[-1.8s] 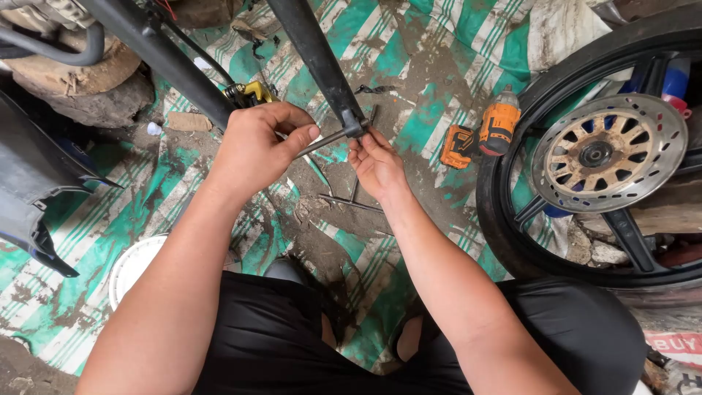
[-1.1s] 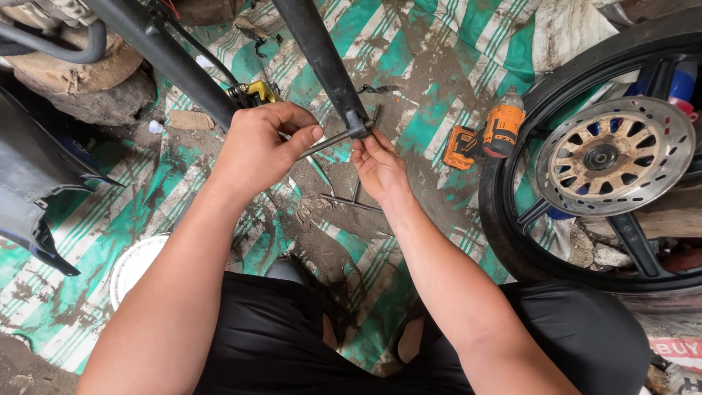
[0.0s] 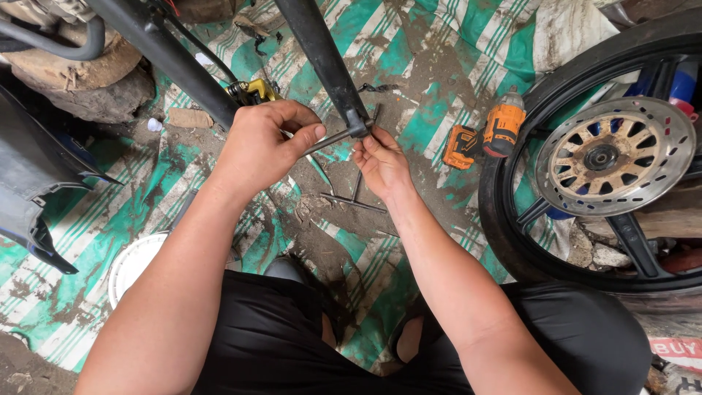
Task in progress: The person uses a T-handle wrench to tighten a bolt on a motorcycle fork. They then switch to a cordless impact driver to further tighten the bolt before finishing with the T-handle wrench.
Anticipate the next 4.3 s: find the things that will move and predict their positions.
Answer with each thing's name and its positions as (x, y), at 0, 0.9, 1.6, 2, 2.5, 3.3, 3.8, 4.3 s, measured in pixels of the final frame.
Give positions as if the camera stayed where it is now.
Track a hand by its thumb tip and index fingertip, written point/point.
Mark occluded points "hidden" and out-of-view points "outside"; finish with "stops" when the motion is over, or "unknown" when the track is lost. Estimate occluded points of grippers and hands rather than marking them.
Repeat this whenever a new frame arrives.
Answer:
chrome hex bit socket: hidden hidden (418, 102) (330, 150) (298, 208) (305, 163) (291, 180) (322, 183)
slim gray bit with rusty tip: hidden hidden hidden hidden hidden (145, 324) (169, 258) (206, 159)
left hand: (316, 132)/(315, 130) (317, 130)/(315, 127) (320, 128)/(320, 117) (306, 147)/(303, 116) (288, 200)/(291, 170) (74, 313)/(76, 305) (186, 296)/(180, 293) (196, 163)/(207, 155)
right hand: (368, 137)/(373, 128) (369, 136)/(373, 128) (429, 104)/(427, 97) (358, 149)/(355, 127) (317, 224)/(315, 181) (319, 152)/(290, 138) (293, 158)/(276, 163) (330, 159)/(300, 168)

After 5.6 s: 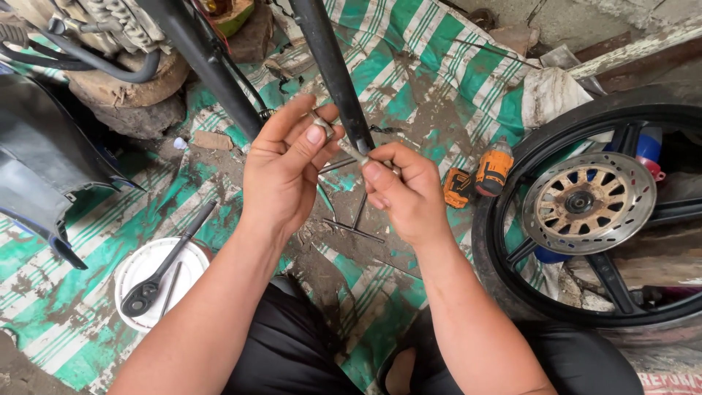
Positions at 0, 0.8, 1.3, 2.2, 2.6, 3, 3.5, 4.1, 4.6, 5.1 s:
chrome hex bit socket: (370, 163) (383, 177) (378, 190) (385, 190) (376, 183) (359, 174) (340, 165) (318, 154) (338, 156) (322, 149)
slim gray bit with rusty tip: (322, 126) (332, 140) (335, 151) (345, 158) (347, 163) (351, 163) (384, 148) (412, 146) (379, 180) hidden
left hand: (317, 133)/(309, 98) (317, 131)/(316, 100) (311, 128)/(321, 110) (320, 140)/(333, 132) (337, 146)/(340, 135) (355, 156)/(350, 143) (350, 155)/(369, 156) (310, 132)/(320, 129) (329, 141)/(337, 135) (307, 139)/(315, 131)
right hand: (369, 164)/(365, 166) (358, 169)/(360, 167) (351, 176)/(358, 174) (356, 179)/(363, 176) (356, 179)/(353, 176) (358, 175)/(352, 175) (388, 159)/(380, 150) (416, 150)/(413, 144) (384, 179)/(382, 174) (384, 171)/(379, 167)

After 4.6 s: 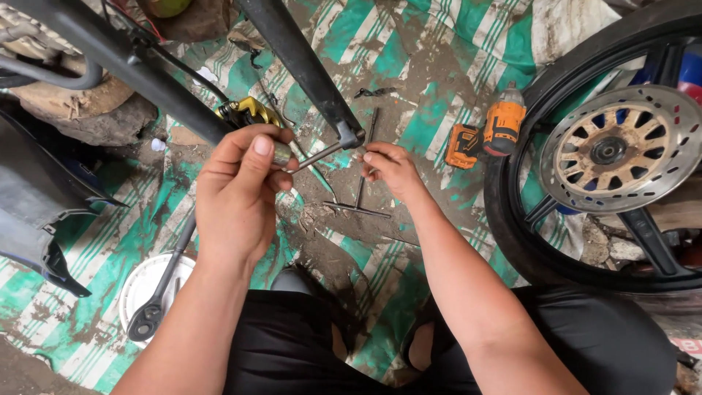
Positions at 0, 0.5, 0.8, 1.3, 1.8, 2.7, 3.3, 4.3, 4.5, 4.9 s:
chrome hex bit socket: (280, 154) (255, 151) (252, 151) (252, 153) (252, 154) (275, 159) stops
left hand: (263, 138)/(274, 128) (231, 143)/(243, 130) (229, 142)/(241, 129) (231, 142)/(242, 129) (233, 145)/(245, 131) (287, 179)/(288, 139) stops

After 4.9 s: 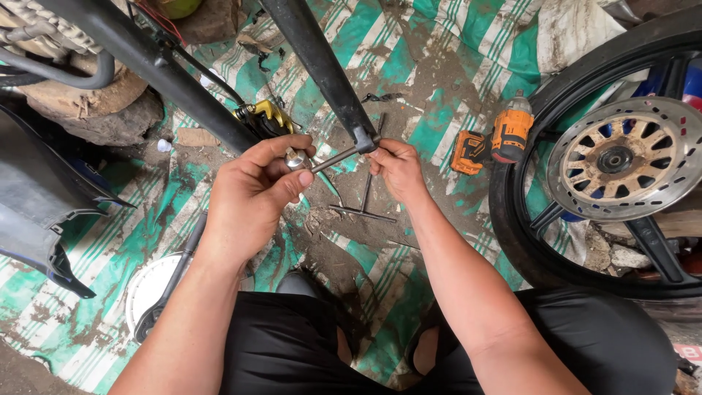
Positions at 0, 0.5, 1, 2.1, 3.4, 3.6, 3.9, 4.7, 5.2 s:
left hand: (310, 179)/(309, 143) (308, 180)/(310, 145) (309, 178)/(309, 146) (305, 176)/(305, 144) (299, 172)/(296, 143) stops

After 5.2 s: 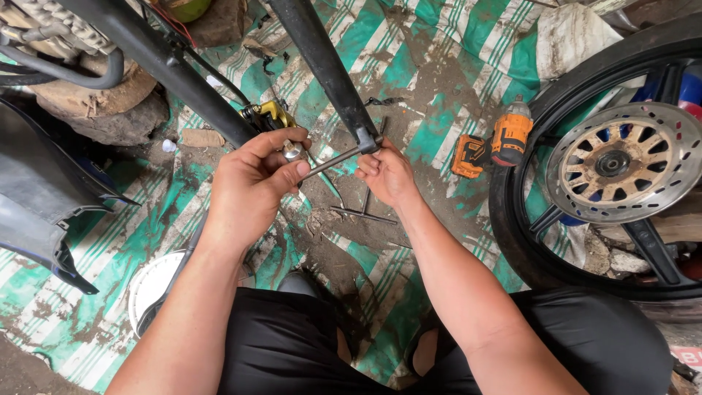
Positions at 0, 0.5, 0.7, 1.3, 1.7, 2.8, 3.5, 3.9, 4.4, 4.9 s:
slim gray bit with rusty tip: hidden hidden hidden (471, 74) (445, 85) (327, 137) (321, 137) stops
left hand: (303, 170)/(300, 140) (300, 168)/(297, 140) (302, 168)/(297, 139) (300, 174)/(296, 144) (297, 174)/(293, 145) (301, 171)/(294, 140) (315, 177)/(307, 145) stops
right hand: (372, 152)/(378, 149) (377, 157)/(380, 154) (397, 166)/(400, 157) (471, 94)/(467, 95) (451, 107)/(443, 107) (340, 151)/(337, 146) (334, 153)/(329, 149) stops

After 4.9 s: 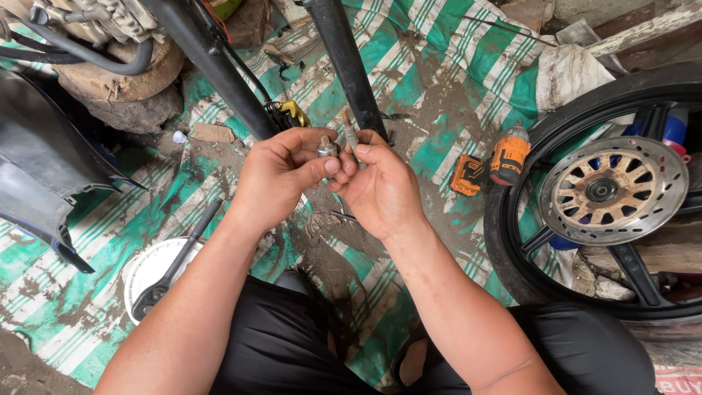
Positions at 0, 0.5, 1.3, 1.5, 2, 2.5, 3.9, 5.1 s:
slim gray bit with rusty tip: (350, 131) (351, 131) (351, 130) (351, 129) (350, 130) (371, 119) hidden hidden
left hand: (341, 168)/(335, 140) (329, 156)/(327, 132) (330, 158)/(328, 135) (330, 159)/(328, 135) (330, 160)/(328, 136) (330, 156)/(328, 133) (331, 150)/(327, 127) (334, 152)/(330, 131)
right hand: (361, 146)/(355, 143) (361, 144)/(356, 141) (360, 144)/(356, 138) (361, 144)/(357, 139) (360, 144)/(356, 139) (383, 135)/(379, 125) (385, 154)/(386, 150) (386, 153)/(386, 155)

